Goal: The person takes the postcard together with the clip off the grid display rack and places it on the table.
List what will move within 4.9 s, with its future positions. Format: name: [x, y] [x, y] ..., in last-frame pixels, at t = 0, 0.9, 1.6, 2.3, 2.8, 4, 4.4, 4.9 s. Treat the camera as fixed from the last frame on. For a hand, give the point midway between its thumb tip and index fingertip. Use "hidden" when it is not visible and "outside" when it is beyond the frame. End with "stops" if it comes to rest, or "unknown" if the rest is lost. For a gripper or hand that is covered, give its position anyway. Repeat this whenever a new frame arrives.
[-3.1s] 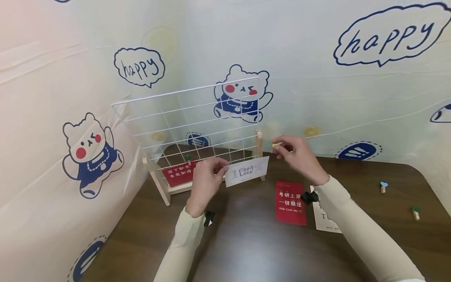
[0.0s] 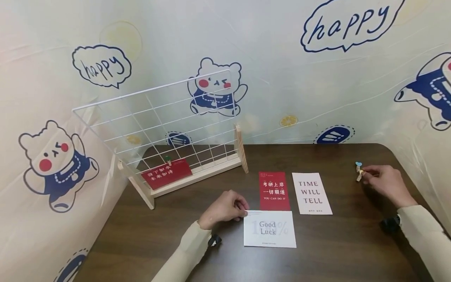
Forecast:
white Good Luck postcard: [269, 229] [269, 232] [268, 234] [254, 241] stops
left hand: [242, 214] [241, 218] [242, 217] [230, 198] [215, 184] [168, 174] [151, 171] [138, 171]
right hand: [356, 173] [356, 175] [358, 177] [338, 164] [292, 162] [216, 162] [195, 160] [174, 160]

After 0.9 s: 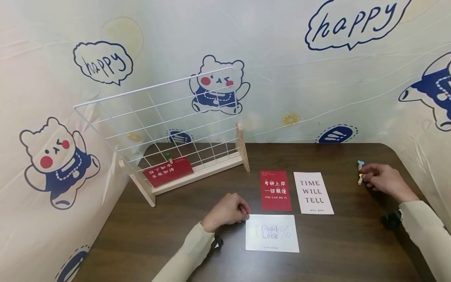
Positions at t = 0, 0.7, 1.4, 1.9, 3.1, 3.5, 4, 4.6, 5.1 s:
white Good Luck postcard: [272, 233] [271, 234] [258, 243] stops
left hand: [242, 217] [243, 216] [231, 196] [217, 183] [169, 173] [152, 170] [139, 169] stops
right hand: [359, 175] [361, 177] [340, 164] [294, 161] [218, 161] [197, 159] [176, 158] [161, 157] [158, 156]

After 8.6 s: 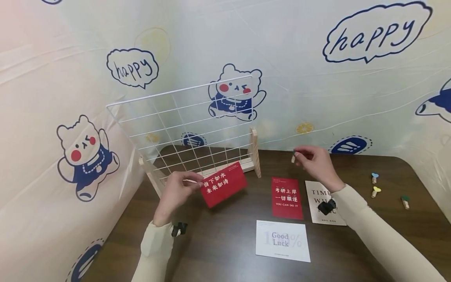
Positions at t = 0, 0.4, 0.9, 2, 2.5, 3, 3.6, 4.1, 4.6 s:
red landscape postcard with Chinese text: [223, 184] [235, 190] [252, 195] [316, 234] [332, 247] [344, 253] [352, 255] [349, 251] [347, 250]
wooden clip with green top: [294, 157] [318, 163] [338, 172] [364, 190] [367, 194] [368, 198] stops
left hand: [196, 183] [208, 187] [225, 188] [287, 215] [304, 228] [314, 233] [317, 234] [314, 230] [312, 230]
right hand: [288, 152] [313, 159] [333, 167] [358, 185] [360, 189] [363, 192] [362, 195] stops

